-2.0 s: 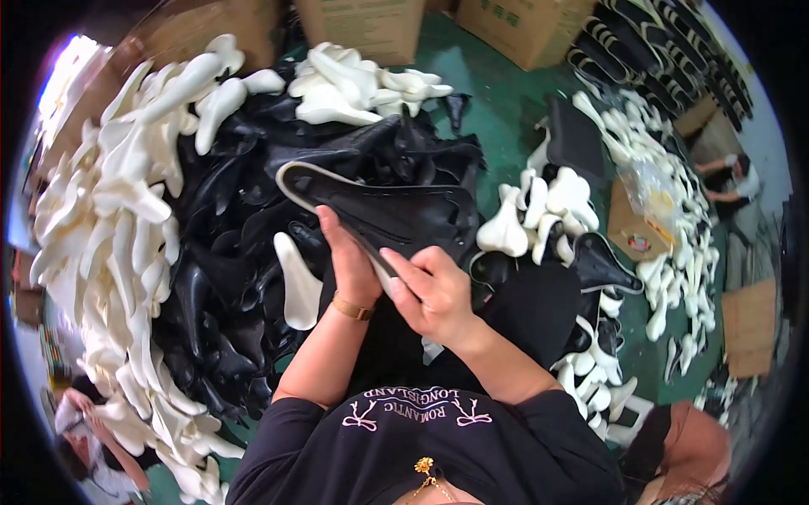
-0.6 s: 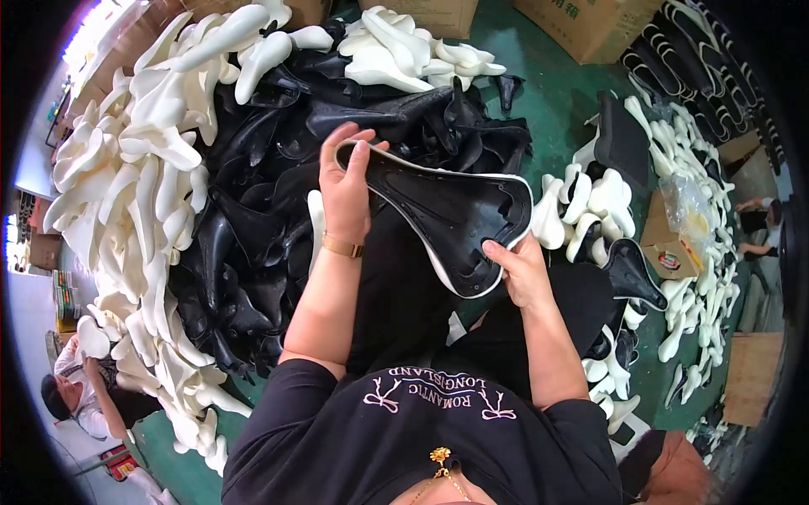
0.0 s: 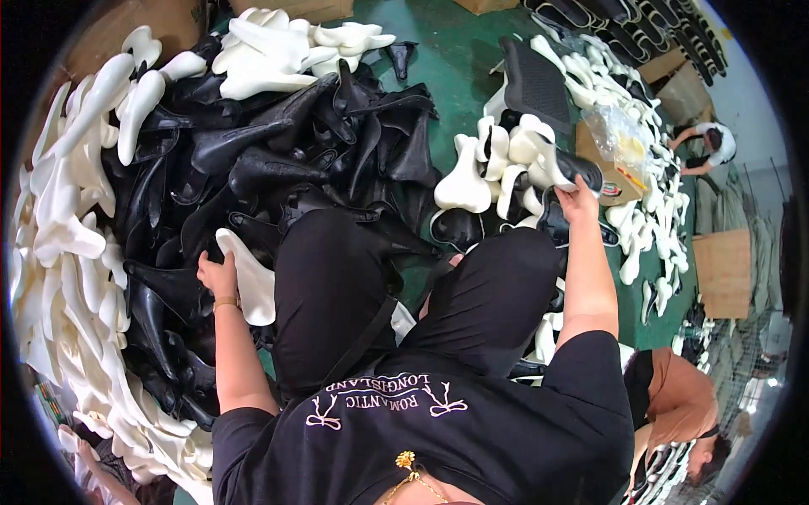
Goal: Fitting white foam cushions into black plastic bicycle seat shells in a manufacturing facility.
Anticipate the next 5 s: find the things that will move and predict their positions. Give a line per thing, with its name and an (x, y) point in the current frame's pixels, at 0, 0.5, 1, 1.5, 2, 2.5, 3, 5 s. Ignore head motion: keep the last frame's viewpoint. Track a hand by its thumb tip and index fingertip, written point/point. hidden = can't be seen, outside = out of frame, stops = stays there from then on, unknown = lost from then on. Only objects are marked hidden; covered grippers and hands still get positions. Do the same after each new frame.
black seat shell with white foam fitted: (559, 167) (487, 147) stops
white foam cushion: (250, 280) (247, 290) (231, 289) (203, 266) (259, 267) (274, 295) (271, 248) (591, 259)
black plastic seat shell: (402, 236) (402, 236) (369, 236) (428, 107) (265, 246) (256, 294) (290, 254) (603, 269)
left hand: (228, 253)/(202, 252) (238, 267)/(228, 263) (175, 277)/(190, 273) (119, 278)/(147, 231) (178, 228)/(216, 171) (188, 237)/(236, 176) (246, 226)/(278, 199) (218, 264)/(219, 255)
right hand: (570, 172)/(562, 174) (411, 191)/(409, 184) (385, 205)/(387, 209) (453, 132)/(454, 116) (365, 280)/(347, 246) (341, 297)/(316, 267) (312, 296)/(292, 271) (596, 296)/(590, 290)

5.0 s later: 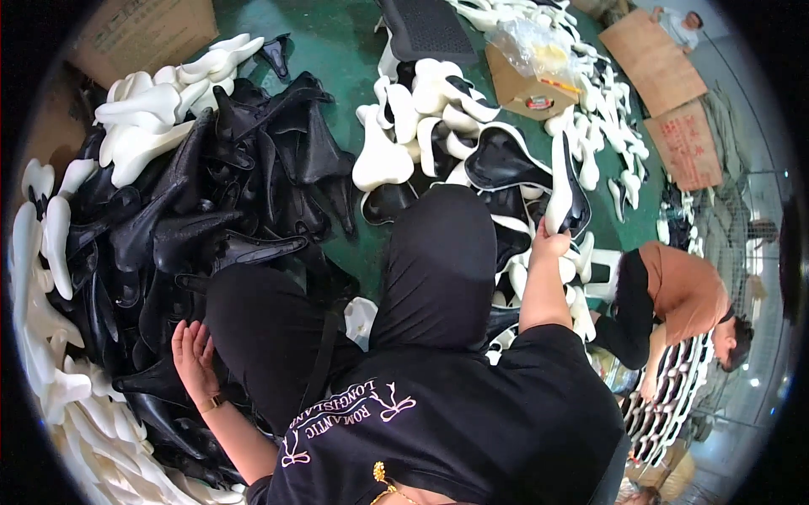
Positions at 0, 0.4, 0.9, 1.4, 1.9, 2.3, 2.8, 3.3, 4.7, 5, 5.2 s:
black plastic seat shell: (575, 196) hidden hidden hidden (590, 240) (590, 240) (590, 240) (590, 240) (590, 240) hidden hidden
white foam cushion: hidden hidden (51, 351) (76, 359) (259, 327) (237, 345) (221, 343) (223, 344) (254, 296) (522, 141) (555, 159)
black plastic seat shell: hidden hidden hidden (310, 141) (252, 134) (280, 156) (247, 241) (243, 254) (272, 270) (541, 123) (547, 179)
white foam cushion: hidden hidden hidden hidden (243, 376) (243, 376) (243, 376) (243, 376) (243, 376) (243, 376) (260, 349)
left hand: (185, 328)/(184, 317) (198, 313)/(198, 305) (134, 364)/(129, 370) (110, 368)/(99, 363) (211, 407)/(197, 333) (173, 352)/(170, 268) (155, 310)/(179, 247) (158, 309)/(185, 245) (138, 313)/(133, 277) (203, 311)/(194, 299) (269, 347)/(239, 332)
right hand: (574, 226)/(566, 220) (573, 164)/(580, 152) (351, 244)/(361, 235) (336, 152)/(330, 142) (304, 170)/(290, 170) (333, 183)/(322, 177) (295, 326)/(262, 301) (280, 341)/(247, 321) (337, 281)/(320, 243) (563, 175)/(552, 167) (579, 212)/(575, 212)

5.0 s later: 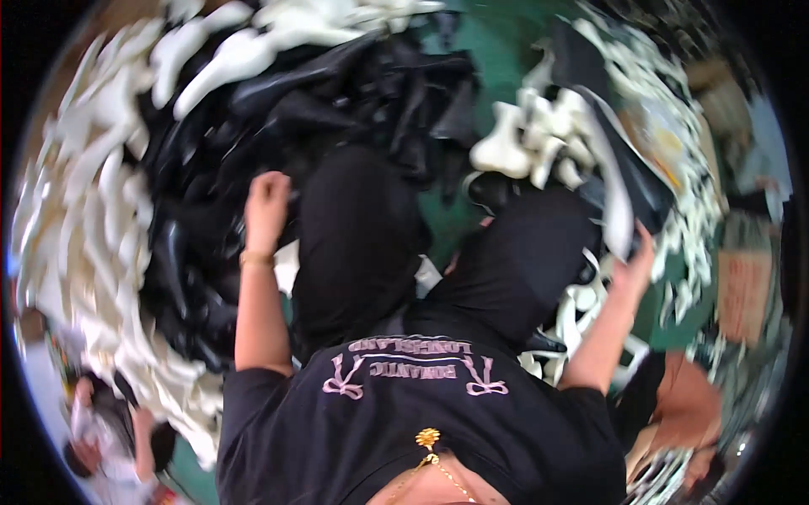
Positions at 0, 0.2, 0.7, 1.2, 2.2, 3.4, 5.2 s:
white foam cushion: (613, 189) (629, 226) hidden hidden (616, 243) (616, 243) hidden
black plastic seat shell: (635, 177) (617, 237) stops
white foam cushion: (287, 265) (304, 261) (303, 247) (226, 257) (311, 181) (331, 219) hidden
black plastic seat shell: hidden hidden hidden (333, 163) (394, 153) (343, 214) (569, 367)
left hand: (288, 187)/(284, 176) (314, 264)/(292, 237) (314, 250)/(295, 234) (200, 278)/(211, 261) (261, 140)/(316, 119) (349, 163)/(360, 147) (280, 162)/(285, 150)
right hand: (637, 227)/(629, 219) (631, 278)/(627, 278) (556, 119)/(556, 108) (342, 189)/(341, 183) (491, 139)/(490, 121) (428, 164)/(423, 149) (620, 363)/(621, 360)

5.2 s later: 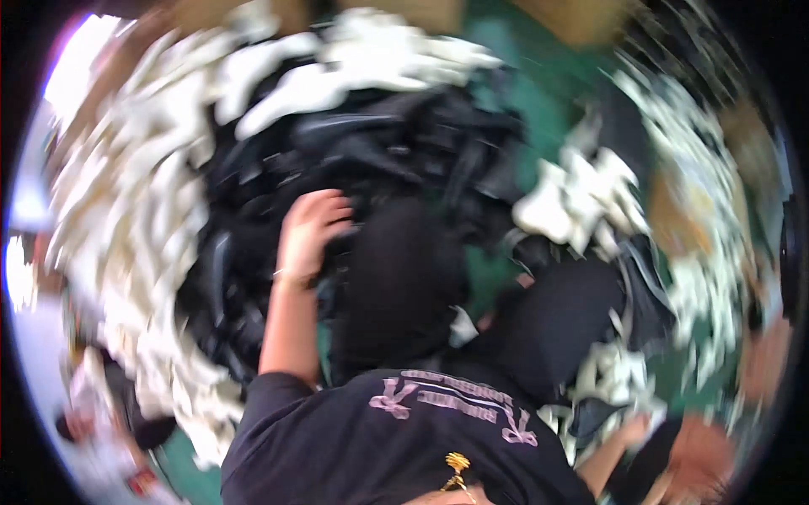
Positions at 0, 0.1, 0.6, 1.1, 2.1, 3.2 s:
white foam cushion: (170, 221) (170, 221) (172, 211) (210, 272) (265, 271) (352, 267)
black plastic seat shell: (310, 134) (310, 134) (310, 134) (319, 133) (407, 171) (392, 199)
left hand: (323, 206)/(327, 195) (297, 211)/(295, 201) (183, 217)/(169, 214) (170, 275)/(163, 272) (233, 270)/(253, 242) (310, 198)/(365, 171)
right hand: (633, 405)/(634, 402) (653, 356)/(657, 351) (490, 154)/(482, 146) (297, 157)/(281, 147) (472, 180)/(478, 182) (407, 281)/(390, 238)

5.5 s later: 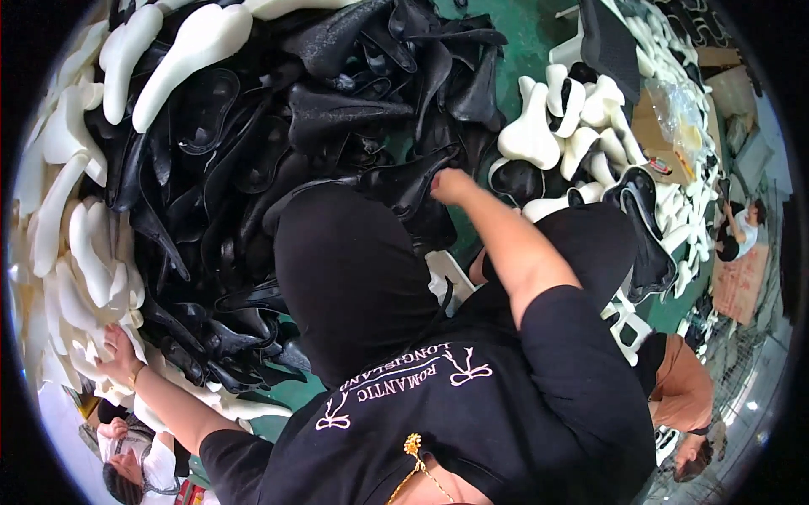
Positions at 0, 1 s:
white foam cushion: (107, 331) (91, 366)
black plastic seat shell: (407, 187) (505, 85)
left hand: (98, 351)/(100, 341) (80, 418)/(78, 392)
right hand: (433, 195)/(437, 189) (544, 118)/(538, 101)

